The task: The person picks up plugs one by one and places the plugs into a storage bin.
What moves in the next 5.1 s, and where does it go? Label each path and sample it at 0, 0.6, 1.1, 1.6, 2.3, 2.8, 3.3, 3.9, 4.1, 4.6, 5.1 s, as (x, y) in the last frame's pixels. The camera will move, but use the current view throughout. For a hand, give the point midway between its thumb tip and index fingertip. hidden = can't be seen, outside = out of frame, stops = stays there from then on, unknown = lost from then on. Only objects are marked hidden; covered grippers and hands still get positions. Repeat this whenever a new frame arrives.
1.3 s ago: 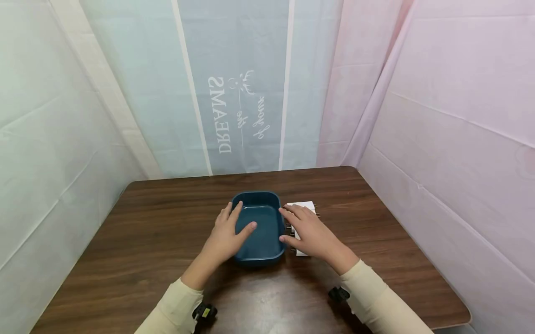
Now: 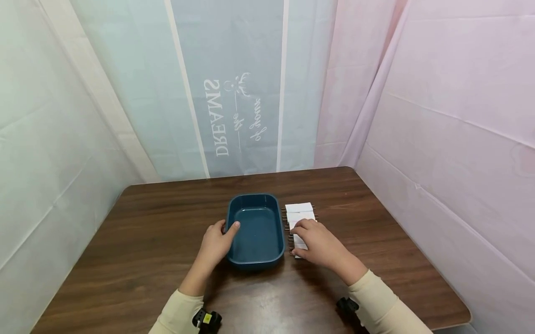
white plug adapter: (301, 253) (301, 253) (302, 250) (301, 251) (301, 251) (301, 251) (301, 251) (299, 250) (299, 247) (299, 242) (298, 236)
right hand: (296, 244) (300, 252) (304, 254) (305, 254) (304, 254) (304, 255) (304, 255) (302, 253) (302, 250) (303, 244) (300, 238)

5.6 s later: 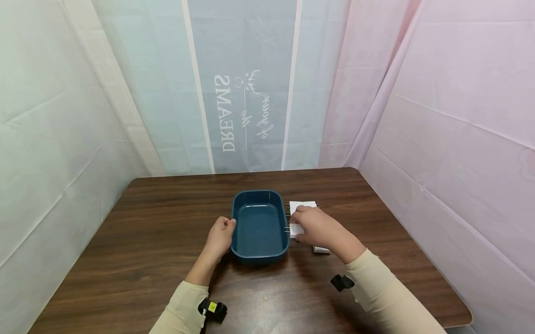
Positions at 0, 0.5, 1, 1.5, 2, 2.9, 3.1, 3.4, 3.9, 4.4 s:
white plug adapter: (297, 230) (291, 230) (285, 231) (277, 233) (270, 236) (262, 241) (260, 241) (257, 242) (253, 243) (250, 244)
right hand: (299, 234) (292, 233) (285, 233) (278, 236) (271, 239) (262, 243) (260, 244) (257, 245) (254, 246) (251, 247)

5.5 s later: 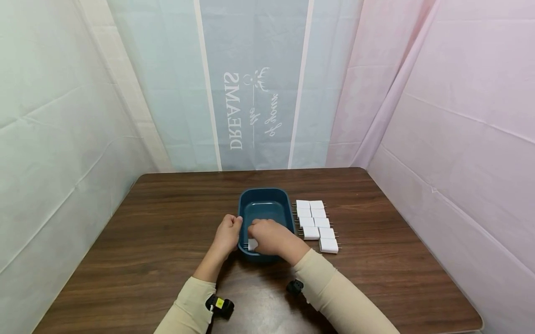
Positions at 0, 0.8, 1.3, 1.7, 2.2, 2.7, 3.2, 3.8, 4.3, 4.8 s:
right hand: (254, 247) (254, 249) (254, 250) (255, 250) (254, 250) (256, 248) (259, 245) (264, 242) (271, 235) (277, 233)

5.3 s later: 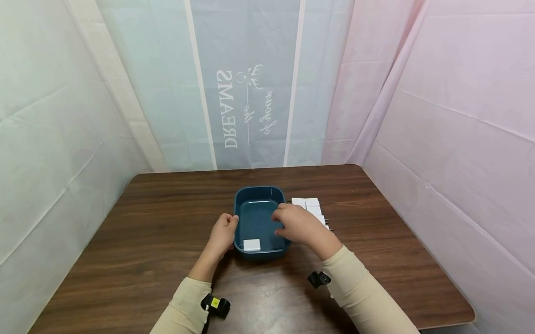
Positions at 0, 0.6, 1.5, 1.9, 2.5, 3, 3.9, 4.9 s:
right hand: (278, 229) (285, 226) (295, 226) (299, 225) (307, 228) (309, 231) stops

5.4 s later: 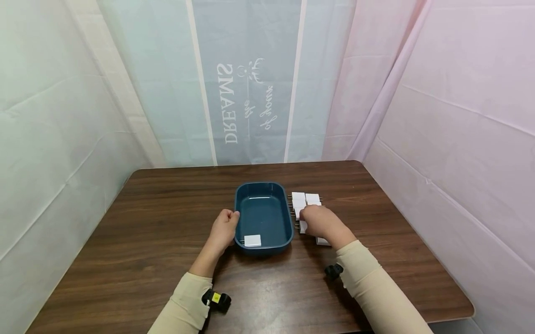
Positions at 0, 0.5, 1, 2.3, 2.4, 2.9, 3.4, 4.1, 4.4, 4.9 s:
white plug adapter: (305, 226) (306, 224) (306, 220) (287, 207) (285, 207) (277, 209) (269, 213) (258, 221) (255, 222) (251, 224)
right hand: (309, 228) (312, 227) (310, 222) (289, 210) (287, 210) (279, 212) (270, 216) (259, 223) (256, 224) (253, 227)

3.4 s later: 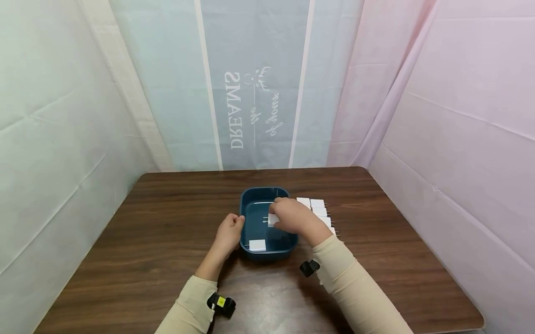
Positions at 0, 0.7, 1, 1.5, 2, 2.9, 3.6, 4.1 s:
white plug adapter: (274, 220) (263, 227) (261, 228) (257, 230) (255, 232) stops
right hand: (275, 222) (264, 229) (261, 230) (258, 232) (256, 234) (255, 236) stops

